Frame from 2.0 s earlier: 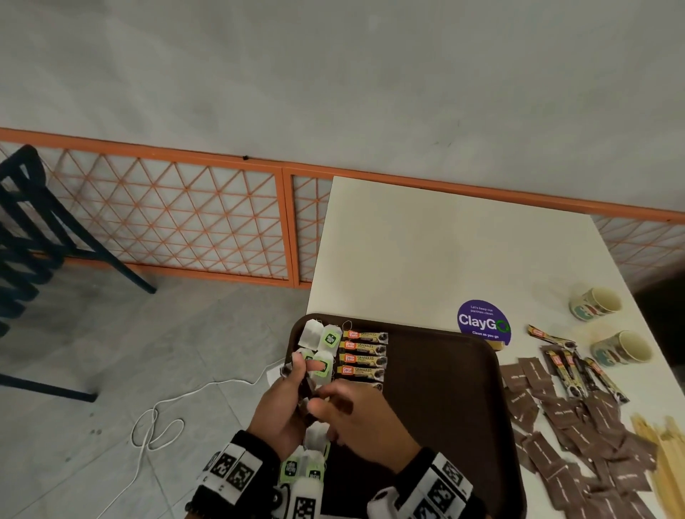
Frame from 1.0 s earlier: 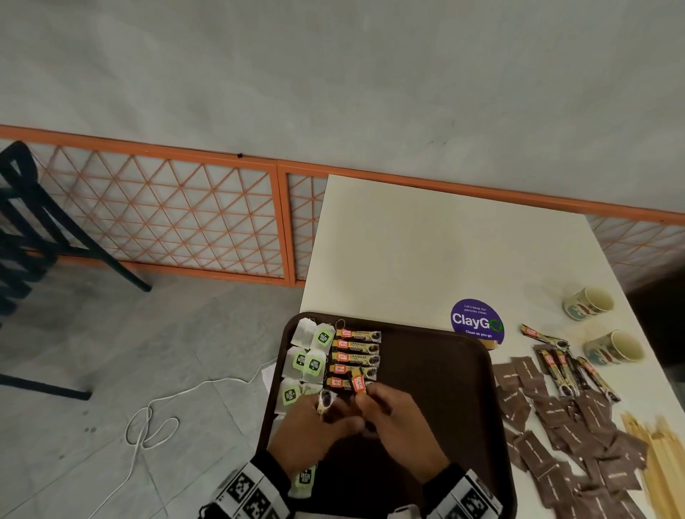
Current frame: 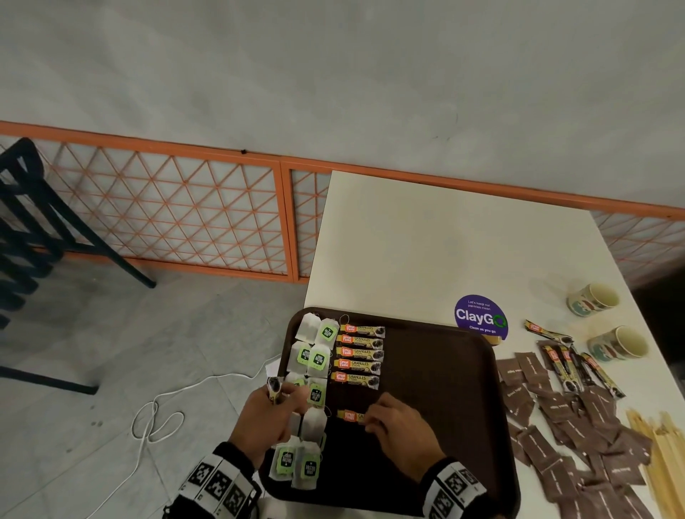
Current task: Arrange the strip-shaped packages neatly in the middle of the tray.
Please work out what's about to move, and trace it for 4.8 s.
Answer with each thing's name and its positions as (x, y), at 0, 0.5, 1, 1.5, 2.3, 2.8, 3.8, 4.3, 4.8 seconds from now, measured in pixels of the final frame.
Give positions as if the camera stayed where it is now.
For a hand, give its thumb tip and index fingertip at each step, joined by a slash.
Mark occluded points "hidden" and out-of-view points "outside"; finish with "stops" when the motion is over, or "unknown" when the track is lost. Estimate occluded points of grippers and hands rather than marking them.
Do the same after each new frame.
yellow and brown stick packet: (356, 417) (347, 392) stops
yellow and brown stick packet: (274, 392) (272, 393) (339, 429) (353, 433) (348, 427) (342, 405) hidden hidden (351, 411)
bunch of stick packets: (573, 366) (573, 366) (573, 366) (573, 366) (573, 366) (573, 366) (614, 359) (612, 356) (602, 351)
left hand: (306, 388)/(303, 404) (247, 344)/(301, 369) (344, 433)/(339, 439) (348, 433)/(342, 434) (301, 402)/(292, 414) (317, 398)/(310, 412) (565, 332)/(563, 327) (548, 333)/(551, 322) (532, 337)/(525, 336)
right hand: (366, 420)/(362, 420) (353, 391)/(350, 391) (349, 429)/(352, 429) (368, 425)/(366, 427) (352, 424)/(348, 422) (345, 408)/(339, 403) (617, 377)/(607, 374) (604, 372)/(601, 369) (565, 368)/(581, 358)

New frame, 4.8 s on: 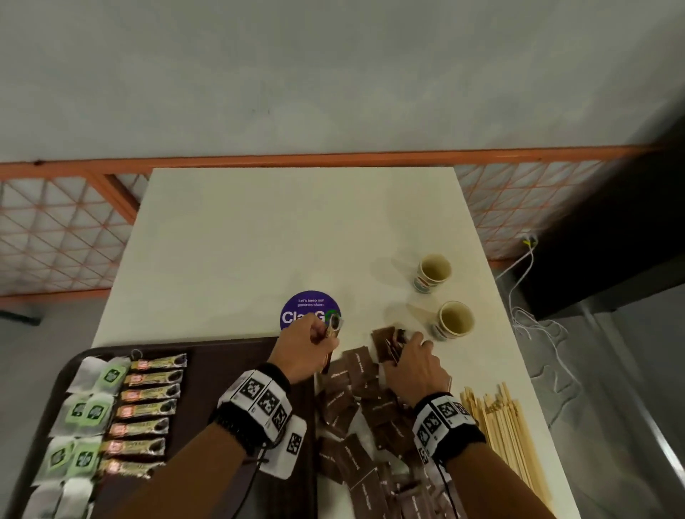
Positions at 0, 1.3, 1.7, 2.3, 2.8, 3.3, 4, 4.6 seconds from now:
bunch of stick packets: (397, 345) outside outside outside outside outside outside outside
yellow and brown stick packet: hidden (96, 430) (107, 424) outside (135, 497) (98, 496) stops
yellow and brown stick packet: hidden hidden hidden hidden hidden hidden (50, 499) (69, 498)
left hand: (337, 338)/(328, 338) (32, 410)/(86, 415) (35, 447)/(55, 433) outside outside outside outside/(25, 489) (22, 491)/(24, 501)
right hand: (389, 361)/(410, 344) (47, 453)/(41, 434) (71, 468)/(52, 433) outside (120, 505)/(125, 491) (51, 512)/(75, 497) (88, 508)/(58, 490) (102, 501)/(97, 497)

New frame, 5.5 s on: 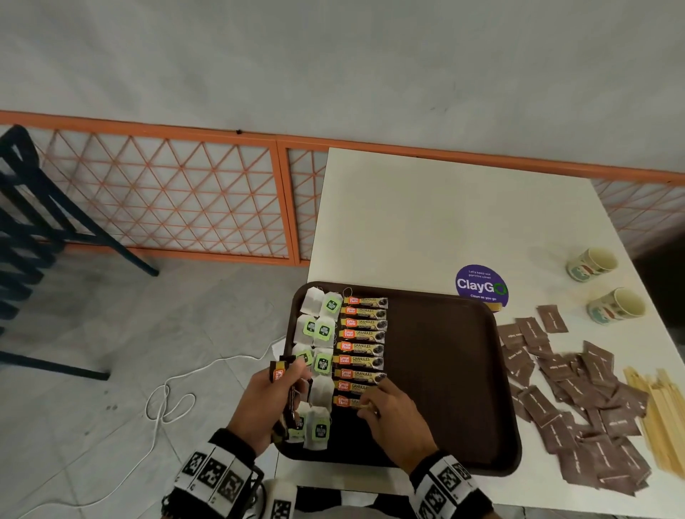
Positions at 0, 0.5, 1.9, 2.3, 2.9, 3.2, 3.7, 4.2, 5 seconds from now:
bunch of stick packets: (285, 390) (325, 395) (299, 367) (288, 374) (290, 397) (315, 389) hidden hidden hidden
yellow and brown stick packet: hidden (345, 382) (372, 424) (364, 435) (349, 415) (351, 415) stops
yellow and brown stick packet: hidden hidden hidden hidden hidden (319, 369) (364, 438) (356, 431) (356, 431)
yellow and brown stick packet: hidden hidden hidden hidden hidden hidden (274, 427) (291, 424) (364, 415)
left hand: (302, 359)/(313, 380) (315, 344)/(354, 355) (327, 360)/(309, 385) (314, 359)/(311, 387) (291, 335)/(315, 372) (304, 324)/(345, 344) (289, 372)/(303, 356) (301, 373)/(311, 357) (344, 370)/(338, 369)
right hand: (357, 407)/(357, 402) (351, 376)/(347, 389) (378, 422)/(386, 417) (371, 428)/(370, 427) (352, 413)/(348, 409) (326, 383)/(325, 385) (376, 442)/(380, 442) (366, 433)/(362, 432) (372, 420)/(369, 417)

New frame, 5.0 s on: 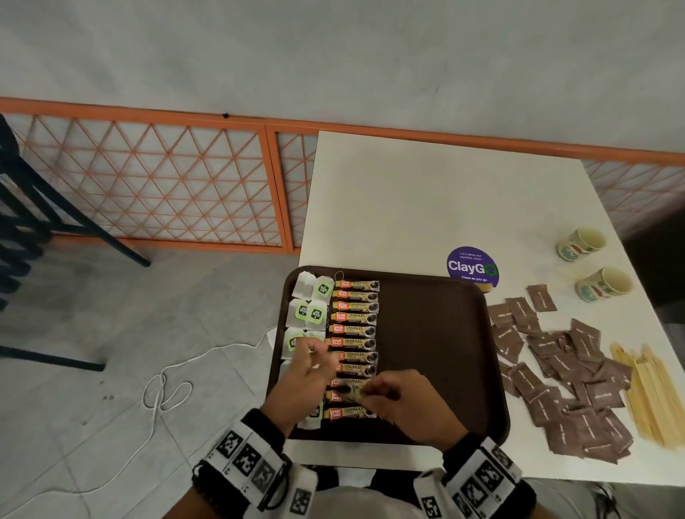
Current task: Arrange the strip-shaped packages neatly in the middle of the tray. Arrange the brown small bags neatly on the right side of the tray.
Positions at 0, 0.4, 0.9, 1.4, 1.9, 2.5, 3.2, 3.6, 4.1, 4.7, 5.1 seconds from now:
yellow and brown stick packet: (355, 394) (342, 422) (341, 397) (351, 382) (348, 379) (349, 382) (347, 423) stops
left hand: (335, 350)/(329, 350) (302, 359)/(304, 367) (340, 376)/(343, 407) (330, 391)/(341, 385) (329, 374)/(332, 359) (349, 369)/(345, 364) (297, 375)/(295, 379) (298, 374)/(298, 378) (377, 369)/(360, 379) (504, 391)/(492, 393) (502, 381)/(493, 385)
right hand: (364, 398)/(361, 396) (352, 419)/(350, 414) (354, 396)/(349, 391) (363, 386)/(363, 360) (368, 390)/(367, 387) (346, 386)/(349, 397) (352, 422)/(349, 415) (349, 424)/(341, 423) (410, 396)/(405, 394) (511, 383)/(500, 346) (520, 349)/(512, 333)

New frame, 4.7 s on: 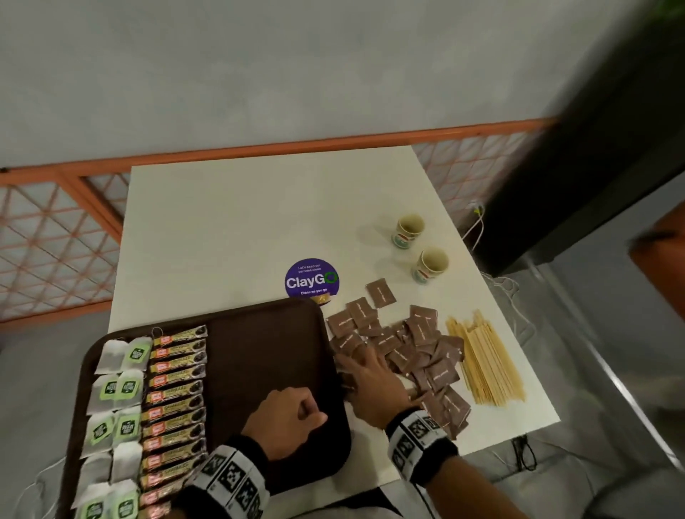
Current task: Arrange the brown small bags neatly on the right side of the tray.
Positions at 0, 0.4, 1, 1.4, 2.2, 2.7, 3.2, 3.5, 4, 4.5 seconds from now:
bunch of brown sachets: hidden hidden (363, 303) (384, 282) (373, 305) (417, 311) (422, 326) (420, 328) (418, 324) (314, 350)
brown sugar sachet: hidden hidden hidden hidden (355, 313) (365, 302) (363, 307) (362, 288) (298, 321) hidden
left hand: (327, 413)/(317, 418) (328, 401)/(321, 408) (342, 377)/(322, 351) (346, 369)/(324, 350) (355, 350)/(333, 324) (362, 304)/(367, 280) (359, 303)/(358, 295) (370, 301)/(369, 295) (324, 326)/(325, 316) (303, 310)/(340, 325)
right hand: (350, 393)/(337, 358) (354, 356)/(348, 340) (352, 326)/(342, 306) (379, 294)/(376, 283) (370, 322)/(369, 302) (413, 329)/(409, 305) (418, 345)/(419, 322) (418, 346)/(418, 322) (415, 342)/(414, 330) (310, 358)/(312, 329)

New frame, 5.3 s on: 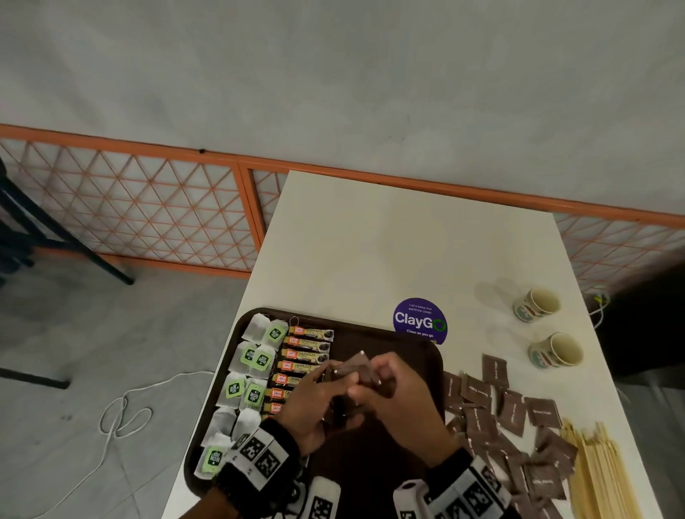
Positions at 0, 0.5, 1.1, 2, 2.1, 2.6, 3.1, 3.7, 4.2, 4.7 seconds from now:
bunch of brown sachets: (345, 394) (304, 403) (263, 404) (283, 390) (293, 387) (312, 391) (280, 396) (292, 403) (286, 400) (273, 391)
brown sugar sachet: (359, 369) (337, 382) (353, 350) (344, 343) stops
brown sugar sachet: hidden hidden (269, 394) (288, 382) (302, 379) (359, 374) (374, 350) (366, 348) stops
brown sugar sachet: hidden hidden hidden hidden hidden hidden (287, 391) (307, 394) (324, 412) (349, 373)
left hand: (361, 377)/(362, 374) (312, 387)/(317, 381) (266, 394)/(275, 389) (286, 378)/(293, 372) (299, 374)/(307, 372) (320, 378)/(320, 384) (287, 384)/(286, 391) (300, 395)/(309, 392) (314, 406)/(310, 404) (297, 392)/(294, 396)
right hand: (352, 388)/(363, 375) (348, 383)/(353, 377) (352, 363)/(353, 350) (315, 359)/(318, 357) (304, 383)/(309, 374) (372, 377)/(368, 377) (381, 352)/(384, 355) (313, 387)/(312, 389) (325, 393)/(322, 399) (357, 378)/(355, 383)

